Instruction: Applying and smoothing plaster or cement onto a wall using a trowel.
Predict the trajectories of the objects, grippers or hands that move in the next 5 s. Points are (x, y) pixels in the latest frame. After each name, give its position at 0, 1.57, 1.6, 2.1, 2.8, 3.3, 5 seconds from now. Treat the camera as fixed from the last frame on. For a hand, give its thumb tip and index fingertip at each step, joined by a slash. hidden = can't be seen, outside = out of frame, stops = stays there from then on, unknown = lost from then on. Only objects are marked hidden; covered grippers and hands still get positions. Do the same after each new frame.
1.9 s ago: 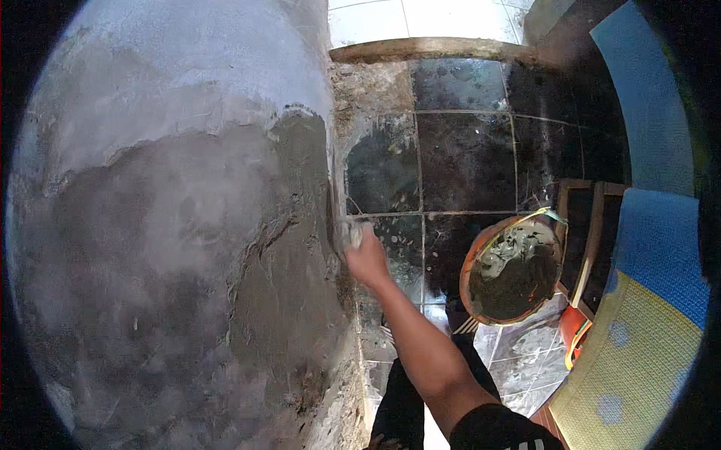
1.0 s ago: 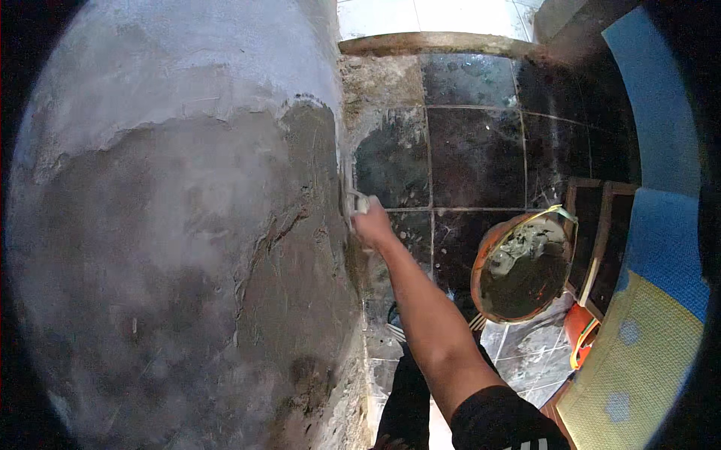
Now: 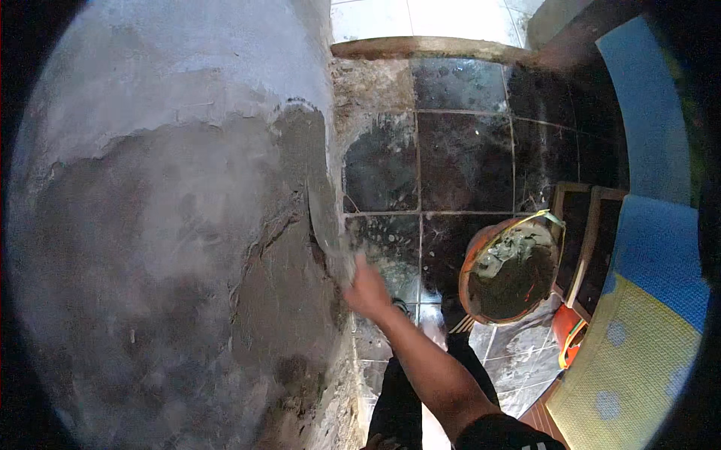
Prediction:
metal trowel with pale handle: (331, 234) (293, 268) (283, 277) (443, 364) (510, 399) (498, 411) (496, 298)
left hand: (403, 449)/(396, 445) (405, 448)/(397, 441) (405, 448)/(396, 442) (398, 448)/(391, 442) outside outside outside
right hand: (345, 276)/(356, 252) (325, 315)/(338, 283) (327, 326)/(337, 294) (434, 406)/(444, 389) (509, 419)/(517, 405) (498, 427)/(506, 411) (512, 319)/(506, 320)

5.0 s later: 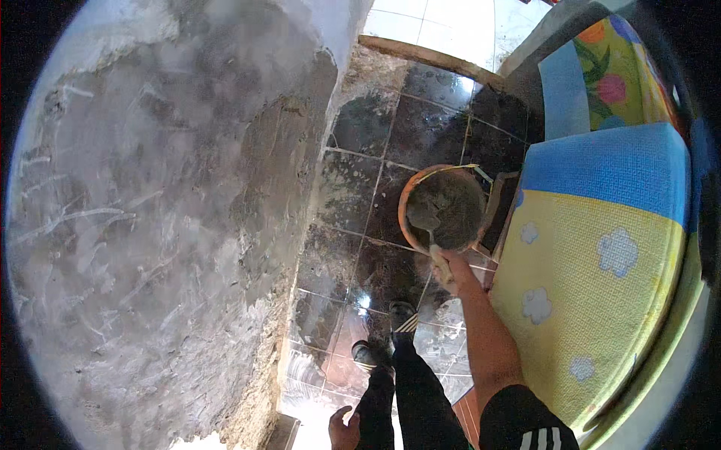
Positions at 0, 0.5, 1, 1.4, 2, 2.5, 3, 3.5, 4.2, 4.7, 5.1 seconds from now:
metal trowel with pale handle: (428, 228) (453, 230) (444, 232) (438, 233) (417, 225) (418, 238) (412, 320) (331, 329) (298, 280) (280, 300) (299, 272)
left hand: (355, 414)/(349, 408) (351, 426)/(337, 413) (345, 427)/(336, 418) (349, 427)/(340, 423) (338, 428)/(331, 423) (326, 431)/(318, 426) (311, 435)/(305, 428) (330, 419)/(326, 411) (338, 420)/(338, 413) (342, 418)/(343, 412) (344, 416)/(345, 410)
right hand: (439, 250)/(435, 254) (470, 254)/(473, 254) (466, 240)/(472, 237) (453, 241)/(465, 246) (423, 247)/(424, 254) (415, 274)/(412, 272) (395, 358)/(405, 341) (333, 358)/(337, 345) (305, 304)/(310, 290) (289, 326)/(295, 314) (300, 296)/(305, 283)

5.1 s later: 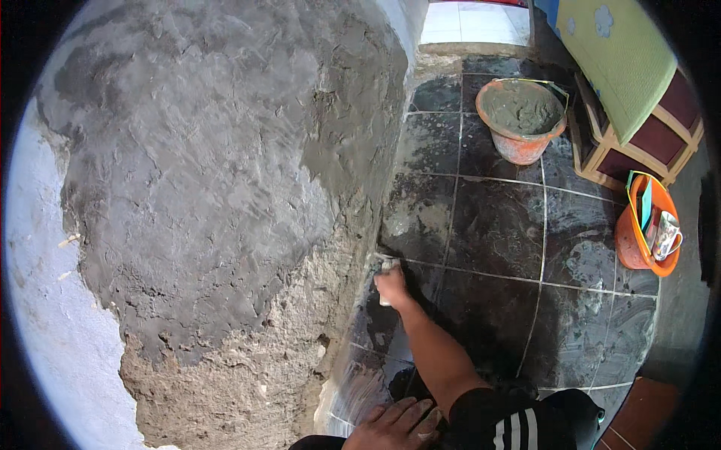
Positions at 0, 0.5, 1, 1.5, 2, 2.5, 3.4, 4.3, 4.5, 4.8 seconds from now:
metal trowel with pale handle: (373, 244) (347, 238) (401, 248) (385, 242) (370, 243) (337, 246) (357, 237) (347, 260) (368, 235) (354, 224)
left hand: (428, 435)/(435, 412) (429, 436)/(434, 414) (434, 432)/(445, 407) (427, 417)/(433, 392) (419, 430)/(427, 405) (436, 434)/(444, 410) (432, 428)/(440, 407) (430, 423)/(436, 398) (434, 428)/(444, 401) (427, 425)/(434, 397)
right hand: (371, 277)/(380, 267) (345, 269)/(360, 255) (401, 283)/(406, 272) (385, 275)/(388, 269) (369, 276)/(370, 269) (336, 286)/(351, 269) (349, 276)/(355, 263) (358, 296)/(367, 278) (379, 266)/(383, 257) (357, 252)/(369, 237)

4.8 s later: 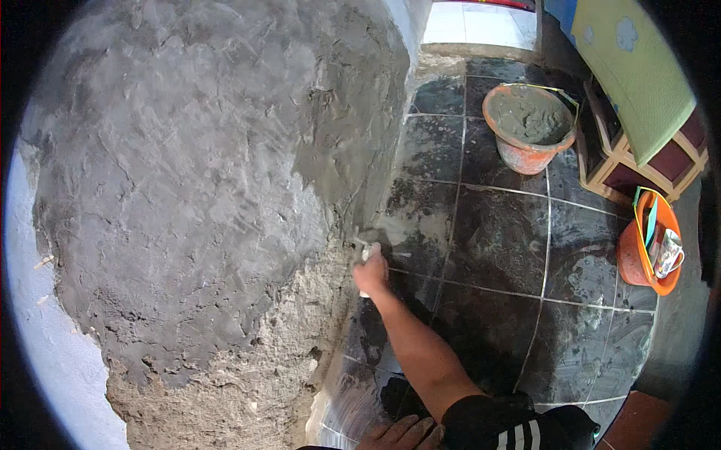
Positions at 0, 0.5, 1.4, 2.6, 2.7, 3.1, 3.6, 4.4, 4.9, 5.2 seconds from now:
metal trowel with pale handle: (359, 231) (370, 241) (351, 247) (344, 253) (338, 251) (340, 248) (362, 245) (356, 253) (343, 277) (333, 260)
right hand: (361, 261)/(374, 245) (367, 276)/(376, 263) (351, 287)/(363, 266) (337, 295)/(353, 276) (338, 297)/(355, 274) (342, 294)/(356, 277) (364, 284)/(374, 266) (348, 292)/(363, 271) (346, 315)/(360, 290) (331, 301)/(350, 278)

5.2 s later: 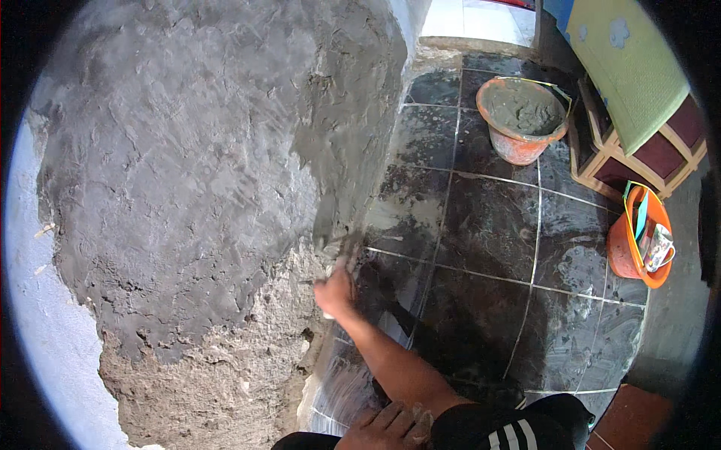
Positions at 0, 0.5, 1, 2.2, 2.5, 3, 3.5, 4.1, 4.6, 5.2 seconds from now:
metal trowel with pale handle: (324, 241) (343, 247) (340, 235) (364, 218) (355, 218) (326, 216) (344, 225) (345, 220) (354, 236) (391, 234)
left hand: (421, 439)/(431, 414) (425, 441)/(432, 417) (422, 443)/(437, 419) (405, 434)/(411, 410) (408, 432)/(413, 410) (423, 438)/(430, 412) (410, 441)/(418, 417) (403, 439)/(410, 415) (429, 432)/(435, 408) (423, 421)/(430, 396)
right hand: (322, 282)/(341, 260) (334, 284)/(347, 269) (333, 276)/(351, 255) (363, 246)/(361, 241) (351, 250)/(356, 241) (325, 261)/(340, 240) (339, 265)/(356, 246) (350, 253)/(353, 247) (351, 281)/(354, 259) (398, 248)/(396, 255)

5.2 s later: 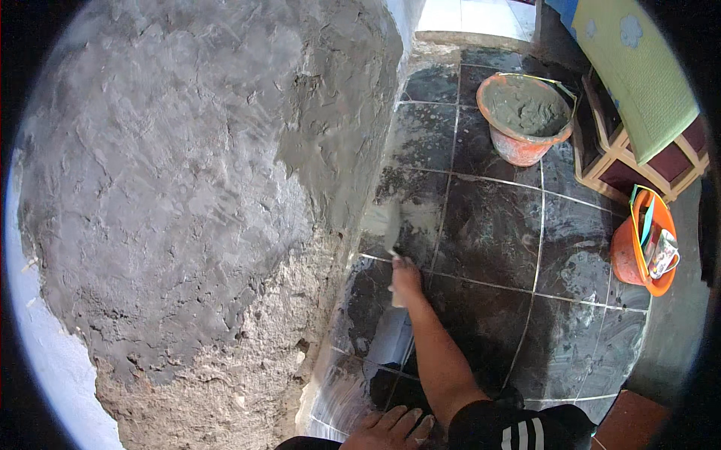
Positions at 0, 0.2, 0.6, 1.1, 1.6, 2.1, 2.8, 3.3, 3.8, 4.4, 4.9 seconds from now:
metal trowel with pale handle: (393, 240) (366, 234) (367, 233) (332, 236) (338, 223) (361, 221) (340, 207) (347, 202) (302, 194) (302, 212) (371, 204)
left hand: (421, 442)/(430, 418) (410, 439)/(418, 416) (407, 448)/(416, 423) (414, 448)/(424, 424) (415, 449)/(421, 426) (410, 448)/(416, 424) (408, 443)/(415, 419) (409, 439)/(414, 416) (416, 439)/(423, 419) (415, 446)/(421, 426) outside/(394, 442)
right hand: (400, 255)/(398, 261) (374, 249)/(374, 254) (372, 247)/(368, 256) (329, 275)/(344, 258) (353, 249)/(364, 239) (355, 251)/(363, 239) (335, 241)/(346, 227) (342, 230)/(356, 217) (313, 241)/(324, 216) (312, 259)/(324, 236) (367, 230)/(370, 220)

